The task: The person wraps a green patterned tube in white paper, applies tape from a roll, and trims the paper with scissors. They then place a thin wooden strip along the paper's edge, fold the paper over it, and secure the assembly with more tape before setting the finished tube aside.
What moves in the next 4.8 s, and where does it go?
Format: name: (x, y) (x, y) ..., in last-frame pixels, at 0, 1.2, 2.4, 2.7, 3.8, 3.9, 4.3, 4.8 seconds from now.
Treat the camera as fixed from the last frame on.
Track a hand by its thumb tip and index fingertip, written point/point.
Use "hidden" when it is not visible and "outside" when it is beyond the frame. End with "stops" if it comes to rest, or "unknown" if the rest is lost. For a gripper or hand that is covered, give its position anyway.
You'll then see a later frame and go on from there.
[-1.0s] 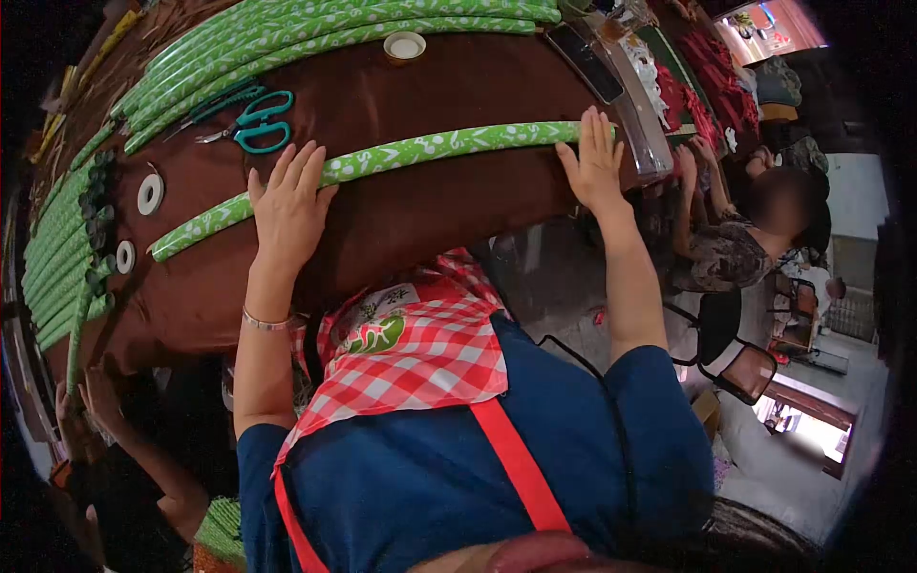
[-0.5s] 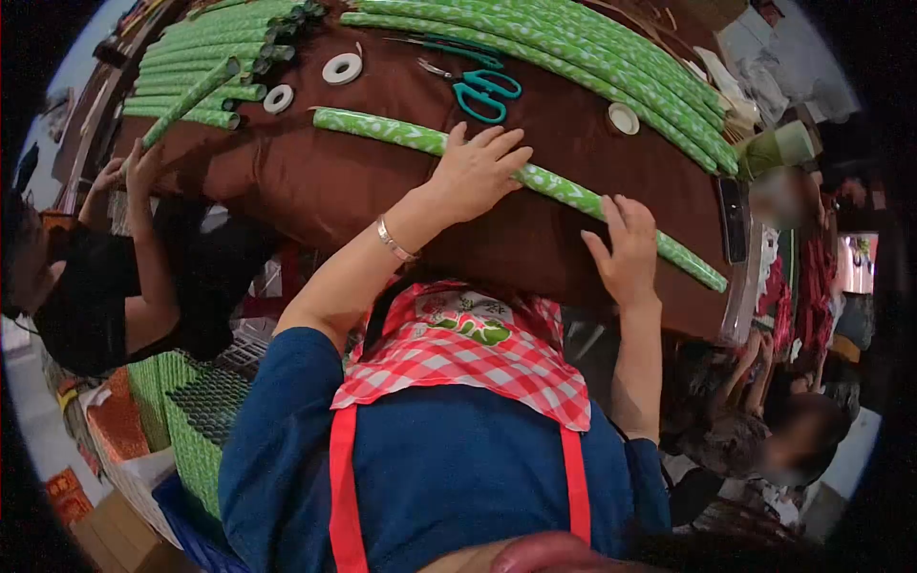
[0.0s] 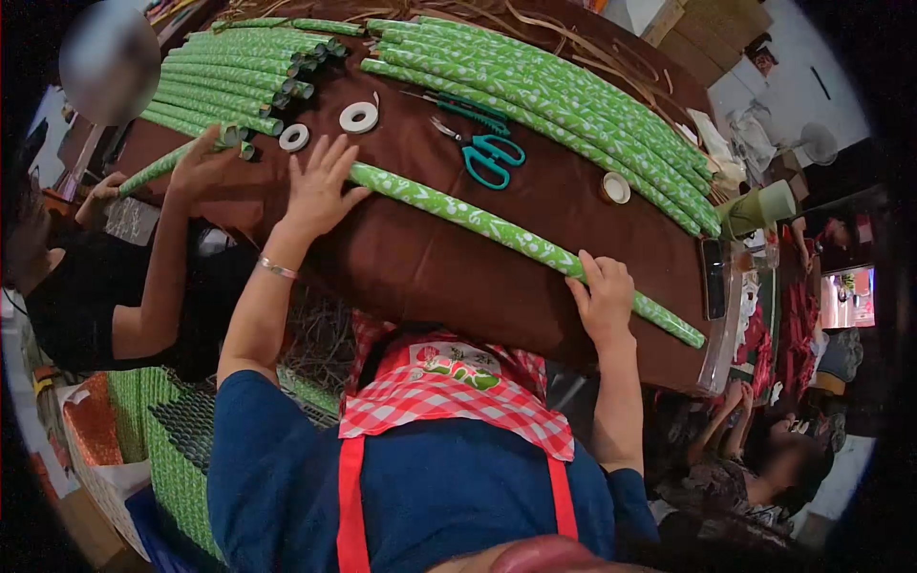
left hand: (359, 189)/(352, 146) (307, 191)/(290, 178) (291, 188)/(280, 185) stops
right hand: (571, 280)/(583, 254) (461, 283)/(453, 244) (466, 272)/(463, 249) (471, 265)/(469, 248) (489, 233)/(487, 227) (496, 228)/(494, 225) (490, 233)/(490, 231) (486, 235)/(487, 235)

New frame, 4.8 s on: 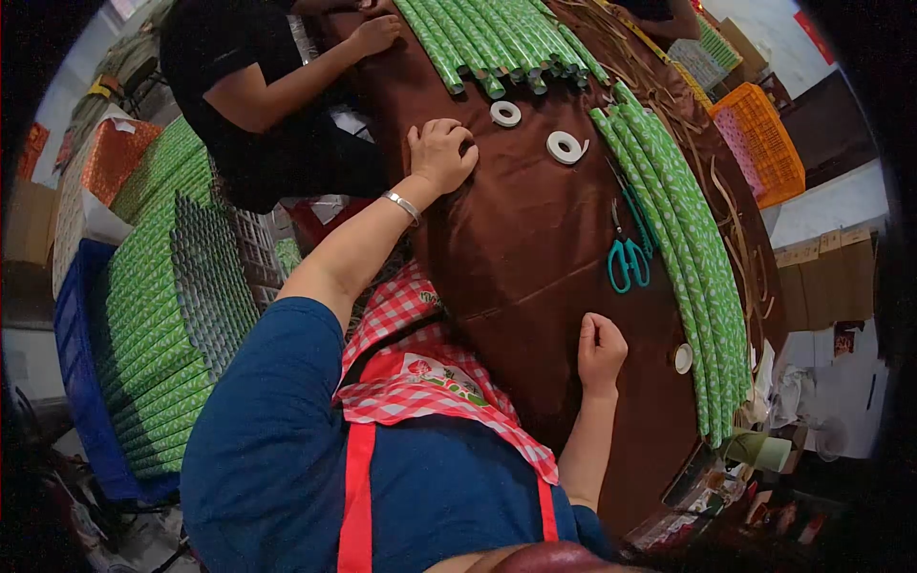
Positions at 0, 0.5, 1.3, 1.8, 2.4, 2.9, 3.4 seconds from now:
left hand: (474, 149)/(465, 139) (472, 150)/(466, 140) (466, 113)/(462, 115) (285, 138)/(299, 107) (332, 170)/(353, 158) (361, 127)/(385, 120) outside
right hand: (588, 317)/(586, 317) (587, 317)/(586, 315) (585, 317)/(589, 314) (465, 51)/(466, 84) (481, 61)/(489, 56) (517, 33)/(532, 23) (486, 76)/(497, 62)

